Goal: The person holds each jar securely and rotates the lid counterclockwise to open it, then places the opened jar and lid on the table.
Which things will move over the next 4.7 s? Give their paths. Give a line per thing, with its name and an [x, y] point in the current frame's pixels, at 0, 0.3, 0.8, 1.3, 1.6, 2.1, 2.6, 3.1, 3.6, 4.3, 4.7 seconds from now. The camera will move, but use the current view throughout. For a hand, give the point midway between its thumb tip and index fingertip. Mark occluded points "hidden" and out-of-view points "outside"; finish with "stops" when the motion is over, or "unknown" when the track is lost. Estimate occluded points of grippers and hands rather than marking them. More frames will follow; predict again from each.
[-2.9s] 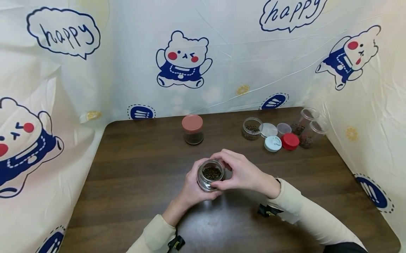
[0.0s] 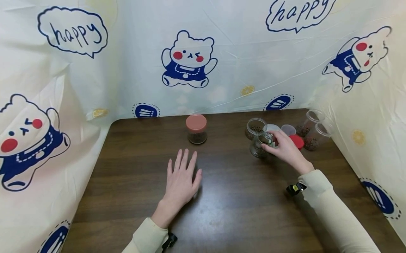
wide clear jar with brown contents: [197, 134] [197, 134] [197, 134] [197, 134] [197, 134] [197, 134] [197, 134] [197, 134] [197, 134] [207, 141] [213, 149]
dusty pink jar lid: [196, 122] [196, 122] [196, 122] [196, 122] [196, 122] [196, 122] [196, 122] [196, 122] [196, 122] [207, 131] [217, 137]
right hand: [259, 140] [260, 140] [262, 140] [258, 142] [246, 152] [234, 159] [216, 137] [195, 124] [188, 124] [200, 132] [209, 139]

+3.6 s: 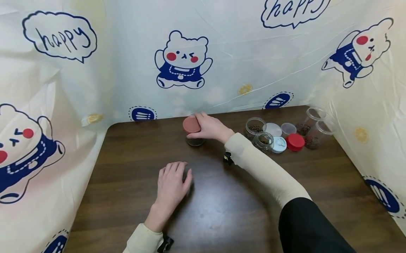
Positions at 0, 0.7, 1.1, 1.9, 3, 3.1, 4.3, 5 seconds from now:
wide clear jar with brown contents: [194, 136] [204, 143] [210, 152] [214, 166] [212, 171] [212, 171] [205, 172] [203, 172]
dusty pink jar lid: [193, 124] [204, 133] [213, 139] [221, 153] [217, 161] [217, 161] [207, 164] [204, 163]
left hand: [183, 168] [185, 169] [188, 171] [191, 173] [210, 169] [209, 169] [203, 169] [202, 170]
right hand: [185, 127] [197, 134] [206, 141] [214, 154] [208, 162] [209, 162] [194, 164] [190, 163]

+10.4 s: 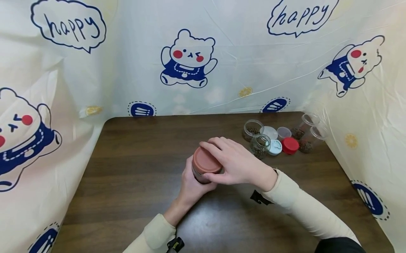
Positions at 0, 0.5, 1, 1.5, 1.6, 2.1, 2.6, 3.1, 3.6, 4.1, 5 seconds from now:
dusty pink jar lid: [207, 159] [207, 160] [208, 160] [216, 159] [220, 159] [254, 156] [285, 156] [285, 161] stops
right hand: [196, 161] [194, 160] [194, 160] [203, 157] [207, 157] [242, 154] [277, 153] [279, 159] [275, 164] [274, 164] [279, 154]

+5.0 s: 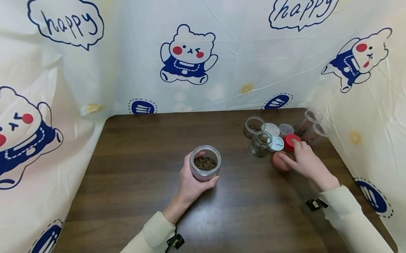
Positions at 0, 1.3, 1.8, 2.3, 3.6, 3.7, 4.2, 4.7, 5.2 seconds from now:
wide clear jar with brown contents: [205, 163] [210, 171] [216, 174] [217, 174] [234, 168] [239, 167] [260, 162] [263, 160] [265, 161]
left hand: [203, 165] [210, 173] [214, 176] [215, 176] [211, 173] [207, 170] [187, 158] [171, 155] unknown
right hand: [281, 151] [222, 168] [214, 172] [212, 172] [230, 166] [235, 163] [258, 157] [262, 156] [264, 157]

